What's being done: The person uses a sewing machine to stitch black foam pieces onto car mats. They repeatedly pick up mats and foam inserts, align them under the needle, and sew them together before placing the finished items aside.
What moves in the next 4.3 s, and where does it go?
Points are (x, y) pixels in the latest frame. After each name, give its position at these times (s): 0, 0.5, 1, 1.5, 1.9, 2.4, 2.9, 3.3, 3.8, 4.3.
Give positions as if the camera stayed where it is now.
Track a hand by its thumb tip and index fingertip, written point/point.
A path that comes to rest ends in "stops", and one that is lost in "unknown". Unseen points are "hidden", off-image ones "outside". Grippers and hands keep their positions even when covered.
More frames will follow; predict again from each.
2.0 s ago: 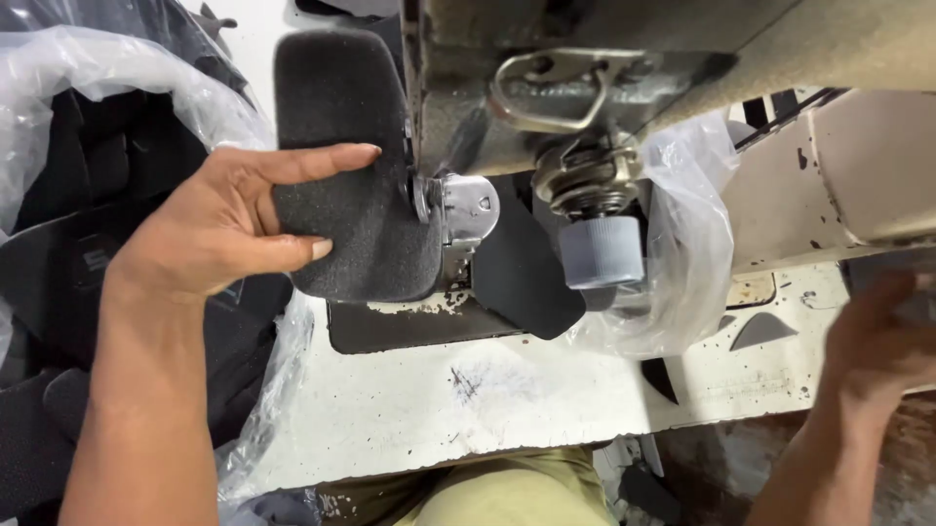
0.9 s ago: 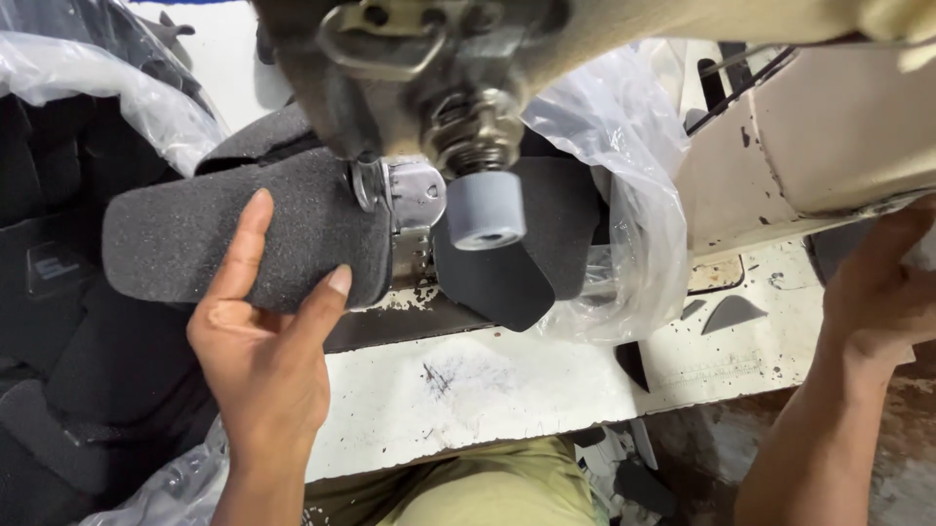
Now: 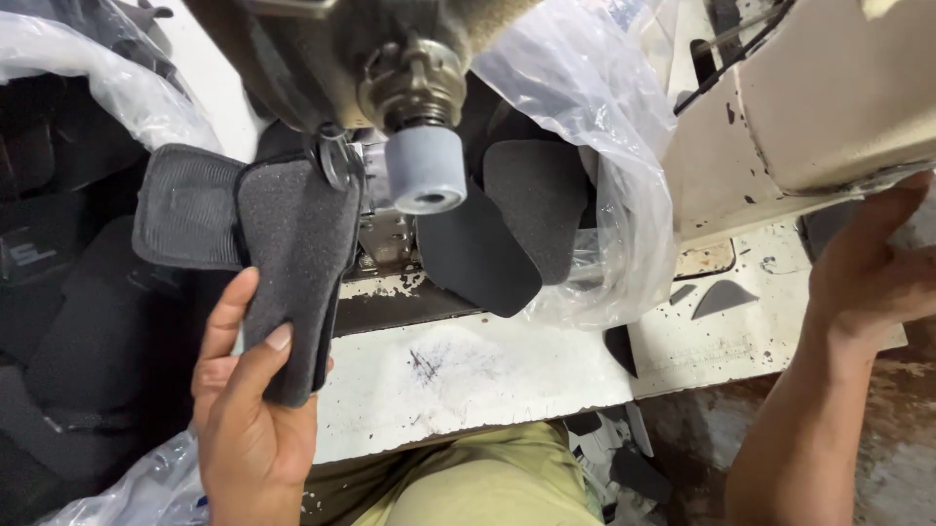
foam-backed black fabric panel: (297, 270) (306, 231) (306, 220) (347, 188) (328, 226) stops
dark grey foam insert: (472, 251) (472, 251) (472, 251) (481, 241) (603, 306) (546, 335) (469, 333) (563, 368) (500, 329) (497, 331)
black fabric panel with logo: (117, 324) (117, 324) (117, 324) (117, 324) (176, 326) (135, 293) (445, 437) (576, 344) (544, 368) (530, 363)
left hand: (284, 338)/(254, 278) (310, 275)/(292, 219) (319, 269)/(191, 209) (317, 189)/(329, 167) (191, 337)/(115, 306) (152, 335)/(129, 327) (388, 420)/(361, 364) (502, 391)/(492, 352) (471, 374)/(469, 342) (470, 366)/(469, 336)
right hand: (914, 188)/(921, 175) (912, 189)/(888, 171) (786, 233)/(795, 203) (512, 272)/(529, 206) (636, 311)/(622, 304) (580, 352)/(554, 341) (518, 435)/(506, 355) (551, 326)/(545, 330) (518, 382)/(509, 326) (501, 377)/(493, 325)

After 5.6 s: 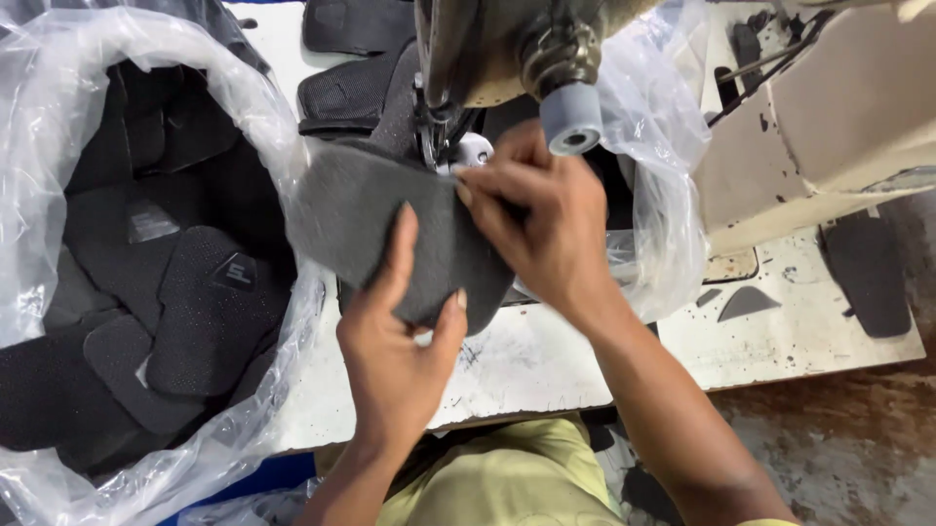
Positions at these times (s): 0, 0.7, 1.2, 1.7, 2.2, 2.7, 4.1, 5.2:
dark grey foam insert: (398, 237) (346, 135) (362, 78) (310, 130) (331, 132) (332, 188) (382, 78) (390, 158)
black fabric panel with logo: (398, 237) (341, 124) (366, 60) (317, 113) (355, 115) (347, 178) (388, 75) (402, 190)
dark grey foam insert: (573, 210) (573, 210) (573, 210) (573, 210) (573, 210) (573, 210) (567, 207) (503, 314)
black fabric panel with logo: (212, 311) (212, 311) (212, 311) (212, 311) (212, 311) (212, 311) (212, 311) (450, 362)
left hand: (455, 305)/(415, 219) (321, 214)/(352, 123) (327, 181)/(368, 105) (368, 254)/(355, 162) (416, 191)/(363, 110) (296, 250)/(248, 202) (336, 59)/(366, 24) (442, 385)/(436, 321)
right hand: (467, 203)/(469, 179) (788, 174)/(848, 173) unknown

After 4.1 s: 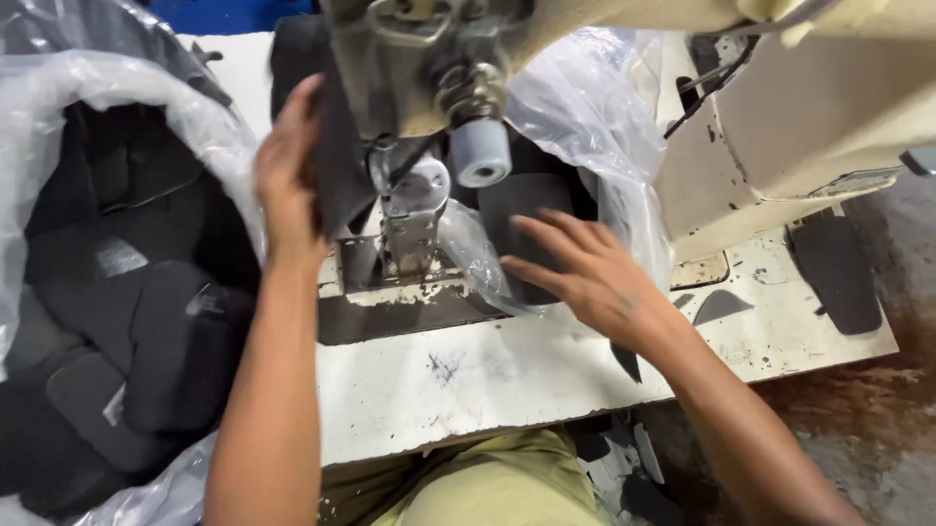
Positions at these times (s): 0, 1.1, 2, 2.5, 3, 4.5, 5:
dark grey foam insert: (333, 131) (314, 157) stops
black fabric panel with logo: (333, 131) (355, 233) stops
dark grey foam insert: (526, 231) (471, 348) (440, 339) (428, 350) (440, 393) (339, 162) (325, 152)
black fabric panel with logo: (178, 346) (419, 392) (427, 358) (420, 358) (437, 391) (339, 162) (325, 152)
left hand: (290, 117)/(318, 82) (415, 415)/(405, 352) (395, 366)/(420, 376) (438, 396)/(423, 358) (440, 454)/(459, 389) (310, 248)/(344, 168) (321, 232)/(338, 147)
right hand: (570, 272)/(508, 257) (473, 349)/(445, 336) (447, 372)/(426, 320) (443, 380)/(416, 330) (441, 353)/(449, 329) (844, 208)/(860, 195) (872, 180)/(856, 161)

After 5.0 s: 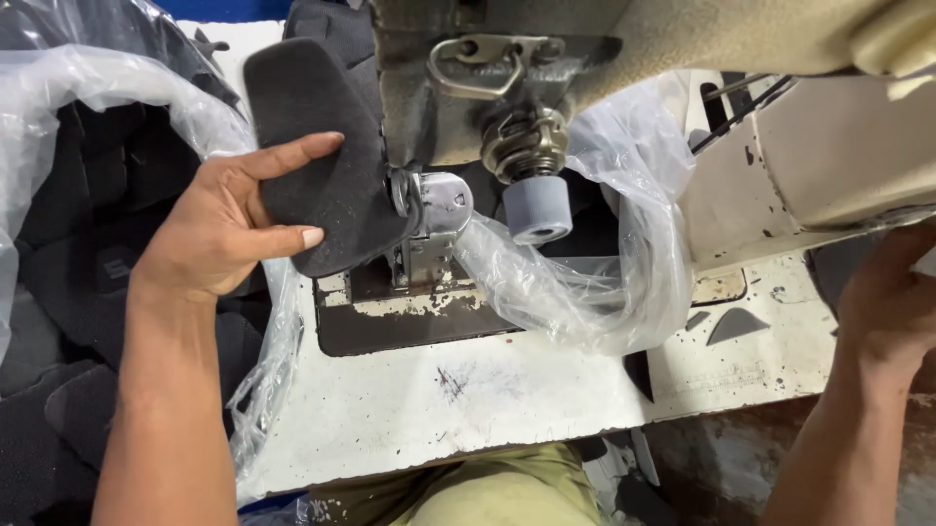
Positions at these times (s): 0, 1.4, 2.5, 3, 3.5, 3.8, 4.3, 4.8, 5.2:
dark grey foam insert: (322, 161) (356, 293) (354, 223) (366, 208) stops
black fabric panel with logo: (322, 161) (350, 291) (356, 221) (378, 217) stops
dark grey foam insert: hidden (555, 206) (555, 206) (534, 194) (538, 362) (436, 411) (541, 343) (426, 380) (416, 392)
black fabric panel with logo: (102, 285) (102, 285) (102, 285) (102, 285) (168, 324) (420, 438) (428, 387) (421, 370) (420, 376)
left hand: (314, 243)/(338, 151) (355, 353)/(310, 299) (322, 234)/(313, 195) (335, 260)/(322, 227) (195, 376)/(87, 369) (392, 457)/(374, 376) (417, 423)/(410, 388) (379, 383)/(408, 377) (425, 429)/(390, 371)
right hand: (920, 224)/(904, 200) (921, 230)/(900, 221) (677, 259)/(659, 250) (573, 206)/(558, 182) (597, 315)/(570, 304) (478, 413)/(447, 372) (523, 354)/(527, 326) (441, 409)/(420, 365) (431, 401)/(419, 330)

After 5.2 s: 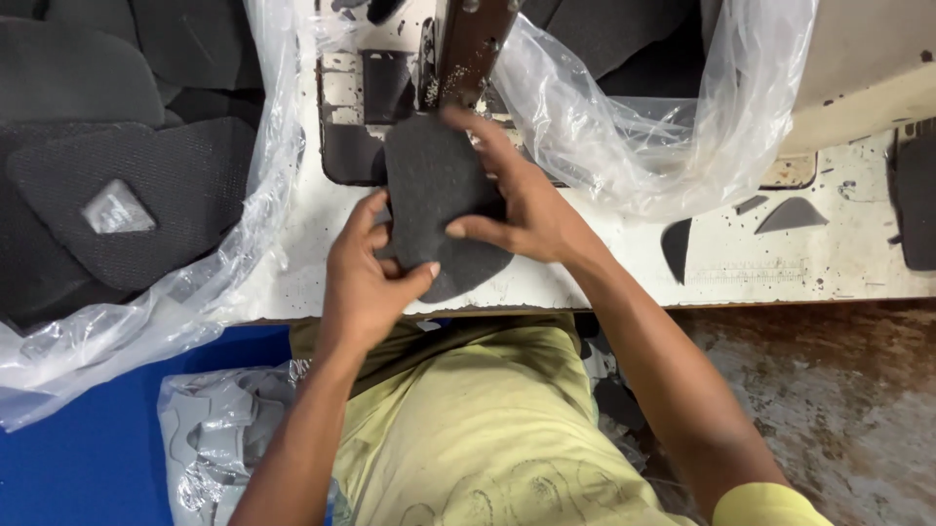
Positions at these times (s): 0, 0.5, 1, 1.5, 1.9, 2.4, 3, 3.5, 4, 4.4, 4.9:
dark grey foam insert: (442, 205) (446, 243) (432, 59) outside outside outside outside outside (390, 42) outside outside
black fabric panel with logo: (439, 209) (441, 240) (424, 66) outside outside outside outside outside (389, 51) outside outside
left hand: (437, 268)/(405, 200) (438, 313)/(469, 238) (485, 175)/(454, 23) (341, 17)/outside outside outside outside outside (388, 119)/(365, 48) (421, 43)/outside (424, 44)/outside
right hand: (452, 230)/(451, 142) (480, 193)/(484, 158) (525, 12)/outside (625, 15)/(627, 4) outside outside outside outside outside outside (735, 53)/outside

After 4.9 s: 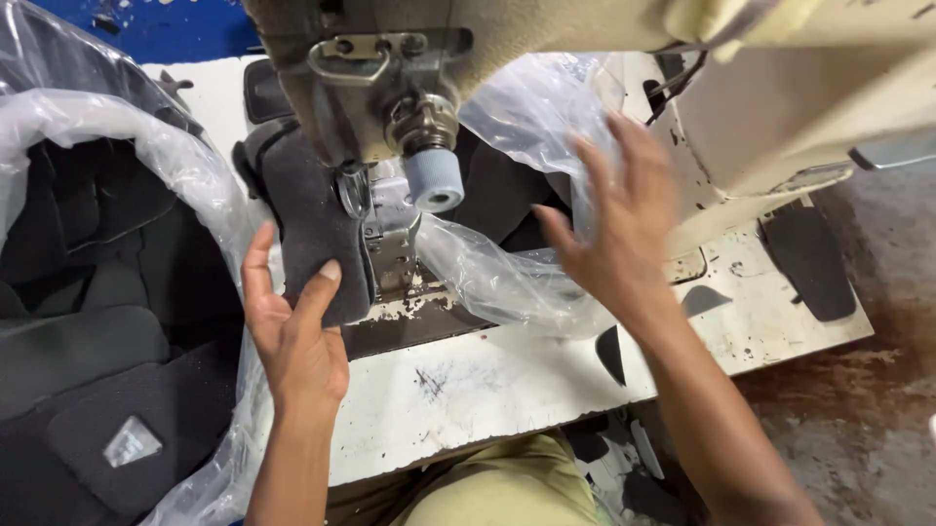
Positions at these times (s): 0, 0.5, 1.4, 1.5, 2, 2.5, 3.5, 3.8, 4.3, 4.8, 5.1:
clear plastic bag of foam inserts: (519, 190) (550, 215) (520, 201) (518, 201) (569, 215) (605, 214) (579, 205) (572, 197) (548, 196) (553, 205) (550, 215)
bunch of dark foam inserts: (505, 197) (505, 197) (588, 165) (588, 164) (541, 226) (544, 212) (543, 214) (553, 212) (535, 213) (527, 210) (520, 215)
left hand: (336, 274)/(289, 226) (513, 298)/(494, 261) (564, 172)/(551, 97) (557, 168)/(550, 95) (536, 172)/(553, 114) (521, 208)/(538, 185) (505, 222)/(537, 167) (547, 208)/(558, 166) (576, 315)/(574, 188) (562, 261)/(585, 187) (539, 246)/(559, 198)
right hand: (562, 206)/(599, 132) (612, 142)/(630, 100) (554, 349)/(532, 365) (540, 367)/(516, 381) (733, 277)/(708, 270) (813, 185)/(807, 176) (592, 316)/(595, 301) (618, 332)/(615, 289) (591, 342)/(585, 331) (604, 369)/(600, 358) (610, 372)/(608, 362)

